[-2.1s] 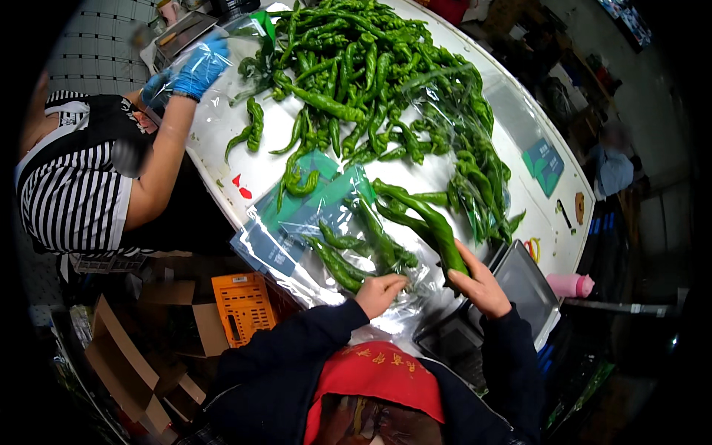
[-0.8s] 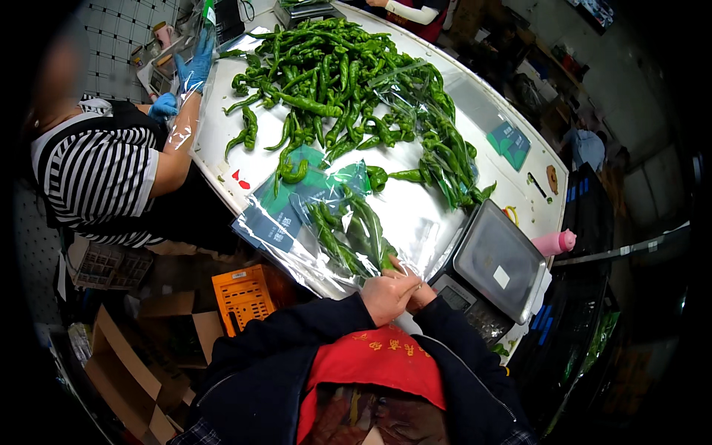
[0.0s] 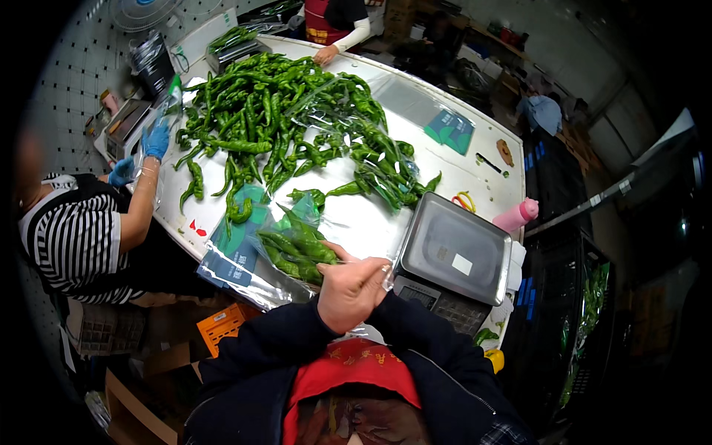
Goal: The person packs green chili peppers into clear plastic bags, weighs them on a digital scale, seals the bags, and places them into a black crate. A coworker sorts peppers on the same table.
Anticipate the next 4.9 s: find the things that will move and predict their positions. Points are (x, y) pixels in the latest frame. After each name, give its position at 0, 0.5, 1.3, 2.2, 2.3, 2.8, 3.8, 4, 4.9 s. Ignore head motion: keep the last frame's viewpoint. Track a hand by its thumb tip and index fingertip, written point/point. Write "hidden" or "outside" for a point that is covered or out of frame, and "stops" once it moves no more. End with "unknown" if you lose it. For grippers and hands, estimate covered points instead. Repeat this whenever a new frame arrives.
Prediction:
clear bag of green peppers: (303, 247) (456, 230) (461, 248) (461, 248) (461, 248) (461, 255) (493, 290) (473, 300) (459, 246)
left hand: (388, 276)/(393, 266) (475, 324)/(488, 321) (368, 295)/(371, 286) (417, 337)/(427, 290) (449, 328)/(464, 295) (425, 313)/(423, 307) (519, 226)/(511, 214) (534, 175)/(522, 161) (391, 311)/(384, 307)
right hand: (328, 274)/(327, 242) (456, 270)/(478, 245) (446, 334)/(442, 329) (470, 339)/(502, 326) (476, 316)/(500, 299) (478, 326)/(483, 317) (596, 289)/(588, 272) (598, 255)/(590, 240) (449, 348)/(456, 334)

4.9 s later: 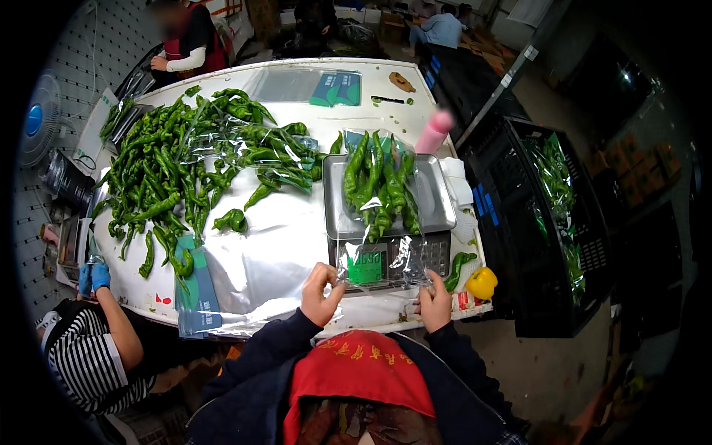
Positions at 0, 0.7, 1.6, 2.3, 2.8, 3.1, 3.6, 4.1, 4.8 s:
left hand: (343, 285)/(332, 284) (337, 287)/(331, 289) (338, 306)/(329, 312) (335, 315)/(340, 318) (332, 298)/(338, 302) (340, 289)/(338, 299) (325, 282)/(323, 261) (342, 266)/(351, 256) (351, 206)/(340, 211)
right hand: (426, 291)/(427, 275) (423, 287)/(428, 288) (404, 305)/(403, 290) (339, 312)/(340, 306) (340, 315)/(343, 310) (401, 348)/(404, 345) (442, 317)/(452, 296) (420, 277)/(419, 258) (411, 221)/(419, 229)

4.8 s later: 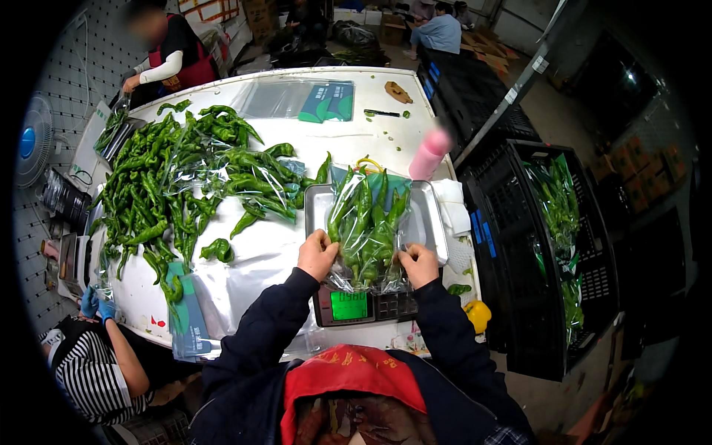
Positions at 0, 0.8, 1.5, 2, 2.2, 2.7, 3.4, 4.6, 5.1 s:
clear bag of green peppers: (366, 228) (388, 232) (323, 265) (349, 268) (360, 265) (395, 275) (409, 265) (579, 281) (615, 275)
left hand: (336, 239)/(325, 244) (346, 268)/(334, 240) (288, 263)/(328, 256) (318, 261)/(349, 261) (329, 262)/(353, 266) (307, 192)/(302, 155) (349, 197)/(349, 185) (381, 304)/(386, 302) (372, 301)/(376, 302)
right hand: (400, 254)/(409, 261) (418, 271)/(411, 238) (386, 286)/(394, 256) (378, 296)/(367, 280) (392, 294)/(384, 280) (439, 299)/(427, 286) (437, 299)/(431, 286) (594, 329)/(601, 304) (637, 295)/(638, 275)

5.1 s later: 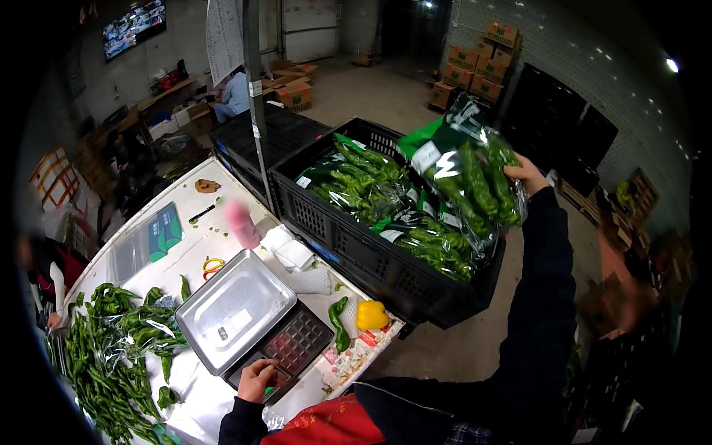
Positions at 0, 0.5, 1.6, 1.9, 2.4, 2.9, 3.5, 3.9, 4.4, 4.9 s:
clear bag of green peppers: (467, 176) (436, 210) (351, 176) (350, 178) hidden hidden hidden hidden hidden (432, 207)
clear bag of green peppers: (145, 328) (145, 328) (145, 328) (145, 328) (145, 328) (145, 328) (129, 332) (114, 287) (207, 335) (238, 327)
left hand: (271, 366)/(277, 365) (277, 359)/(283, 358) (281, 373)/(289, 372) (281, 379)/(289, 376) (284, 387)/(292, 385) (250, 418)/(258, 414) (238, 427)/(246, 424) (238, 423)/(246, 420) (242, 422)/(250, 419) (233, 398)/(236, 391)
right hand: (504, 170)/(495, 152) (439, 206)/(442, 182) (366, 166)/(354, 155) (371, 160)/(355, 154) (258, 209)/(239, 197) (134, 332)/(122, 312) (118, 331)/(121, 333) (89, 225)/(90, 236) (212, 330)/(211, 335) (312, 333)/(309, 339)

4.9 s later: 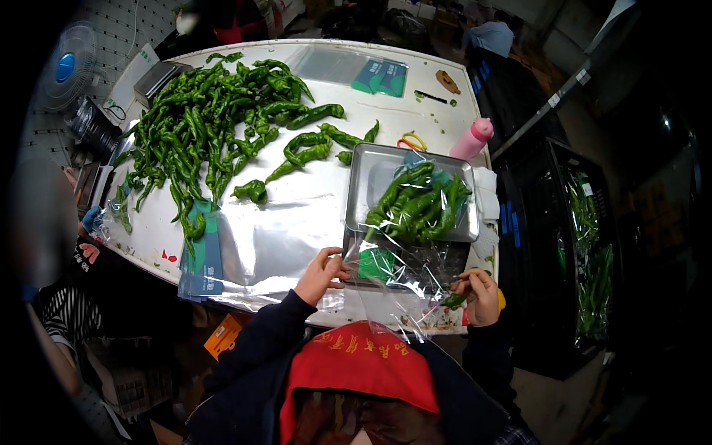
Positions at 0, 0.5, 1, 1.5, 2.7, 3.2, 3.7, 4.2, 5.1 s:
left hand: (339, 259)/(339, 252) (343, 268)/(343, 277) (356, 300)/(349, 311) (343, 290)/(349, 296) (344, 335)/(352, 338) (338, 341)/(347, 343) (336, 341)/(347, 343) (349, 305)/(343, 316) (319, 280)/(319, 279)
right hand: (470, 277)/(461, 279) (431, 255)/(423, 261) (469, 259)/(463, 254) (480, 287)/(467, 286) (361, 334)/(361, 327) (344, 338)/(347, 333) (340, 335)/(345, 329) (341, 341)/(347, 337) (479, 372)/(478, 362)

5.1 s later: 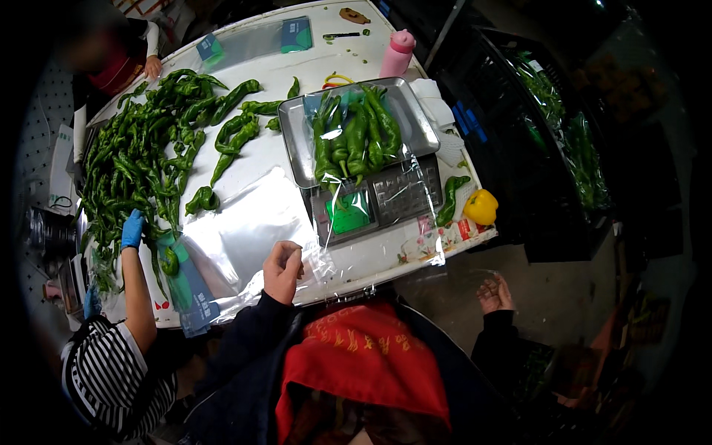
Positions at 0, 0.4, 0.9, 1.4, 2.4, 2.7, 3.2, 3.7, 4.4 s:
clear bag of green peppers: (356, 145) (358, 141) (357, 140) (359, 135) (373, 138) (391, 119) (338, 170) (373, 166) (363, 140)
left hand: (299, 252)/(299, 252) (309, 254)/(294, 226) (325, 227)/(335, 209) (315, 166)/(315, 179) (329, 153)/(328, 136) (325, 157)/(312, 133) (320, 171)/(348, 158) (309, 172)/(338, 168) (323, 144)/(320, 135)
right hand: (501, 284)/(495, 274) (466, 294)/(454, 295) (429, 230)/(417, 218) (417, 157)/(416, 161) (415, 149)/(400, 134) (423, 135)/(422, 108) (408, 166)/(417, 135) (414, 172)/(414, 148) (395, 144)/(398, 125)

